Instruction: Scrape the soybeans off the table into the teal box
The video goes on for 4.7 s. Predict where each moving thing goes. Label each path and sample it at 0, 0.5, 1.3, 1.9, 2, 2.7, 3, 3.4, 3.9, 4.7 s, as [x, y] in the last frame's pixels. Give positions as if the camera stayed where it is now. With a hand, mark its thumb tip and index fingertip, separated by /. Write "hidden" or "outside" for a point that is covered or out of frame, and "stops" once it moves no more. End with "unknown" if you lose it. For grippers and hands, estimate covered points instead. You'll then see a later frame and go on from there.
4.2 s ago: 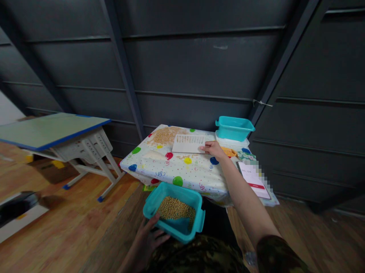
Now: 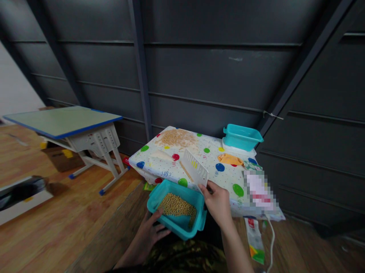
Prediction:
teal plastic box: [176, 209] [175, 207] [175, 206] [173, 205] [172, 205] stops
white slotted plastic scraper: [194, 169] [194, 178] [201, 183] [190, 162] [190, 164] [193, 188] [196, 186] [195, 167] [194, 175] [195, 172]
left hand: [163, 207]/[160, 205] [162, 207]/[159, 204] [162, 206]/[158, 202] [160, 206]/[155, 201] stops
right hand: [201, 184]/[198, 188] [200, 195]/[195, 196] [208, 202]/[203, 202] [194, 174]/[191, 177] [194, 176]/[191, 180] [201, 205]/[195, 203] [205, 202]/[200, 201] [200, 177]/[198, 180] [202, 187]/[199, 192] [202, 185]/[199, 185]

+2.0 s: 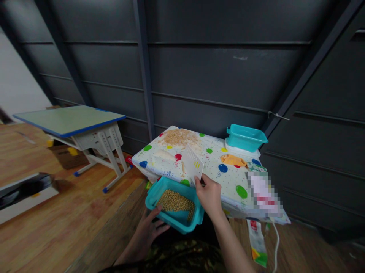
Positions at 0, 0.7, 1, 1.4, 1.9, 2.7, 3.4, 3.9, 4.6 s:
white slotted plastic scraper: [192, 164] [195, 188] [199, 186] [197, 167] [196, 175] [198, 172] [191, 178] [198, 173] [192, 146]
right hand: [197, 176]/[193, 180] [203, 206]/[197, 203] [208, 203]/[202, 201] [202, 177]/[200, 180] [204, 188]/[201, 193] [204, 186]/[201, 185] [202, 189]/[199, 194] [211, 186]/[208, 188] [199, 153]/[200, 154]

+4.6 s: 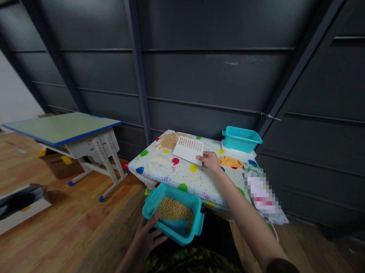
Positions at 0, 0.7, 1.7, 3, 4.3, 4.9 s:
white slotted plastic scraper: [189, 149] [203, 142] [193, 146] [191, 149] [191, 150] [192, 152]
right hand: [197, 156]/[197, 158] [208, 149]/[209, 151] [202, 149]/[203, 151] [197, 151]/[206, 155] [200, 153]/[208, 156] [201, 155]/[209, 157]

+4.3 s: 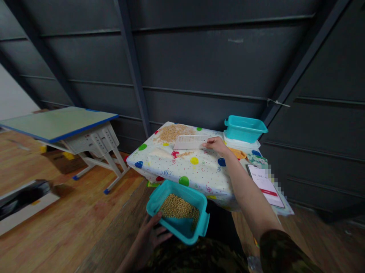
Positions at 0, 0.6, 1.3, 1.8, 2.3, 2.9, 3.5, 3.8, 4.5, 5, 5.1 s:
white slotted plastic scraper: [191, 143] [192, 145] [192, 147] [191, 149] [191, 146] [191, 149] [205, 149] [202, 151] [197, 155] stops
right hand: [200, 145]/[209, 148] [202, 148]/[211, 149] [203, 150]/[211, 150] [202, 151]/[212, 150] [203, 151]/[212, 150] [203, 152]/[209, 150] [214, 156]/[219, 162] [211, 159]/[215, 165] [209, 163]/[208, 164] stops

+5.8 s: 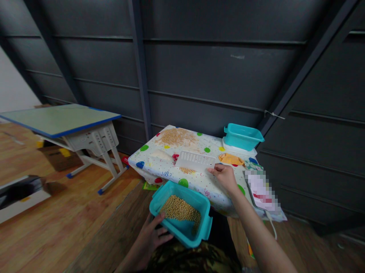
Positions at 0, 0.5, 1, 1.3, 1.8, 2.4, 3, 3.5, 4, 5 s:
white slotted plastic scraper: [195, 162] [194, 162] [203, 163] [201, 165] [202, 166] [200, 167] [204, 168] [214, 176] [214, 184] [210, 177]
right hand: [206, 167]/[209, 173] [206, 168]/[210, 174] [215, 170]/[216, 175] [214, 172]/[213, 175] [214, 174]/[215, 179] [213, 173]/[214, 177] [217, 175]/[218, 181] [229, 185]/[230, 192] [227, 189]/[230, 199] [224, 186]/[224, 193]

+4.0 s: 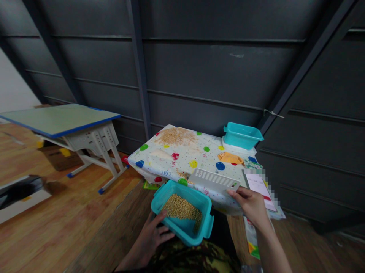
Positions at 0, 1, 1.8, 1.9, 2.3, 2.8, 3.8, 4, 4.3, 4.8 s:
white slotted plastic scraper: [213, 182] [209, 176] [209, 180] [210, 178] [211, 176] [209, 178] [204, 173] [204, 174] [203, 173] [199, 175]
right hand: [226, 188]/[229, 198] [223, 184]/[223, 191] [223, 188]/[223, 193] [224, 187]/[225, 194] [224, 186]/[227, 196] [222, 185]/[228, 197] [217, 184]/[215, 188] [216, 184]/[215, 188] [215, 184]/[214, 190] [211, 187]/[209, 191]

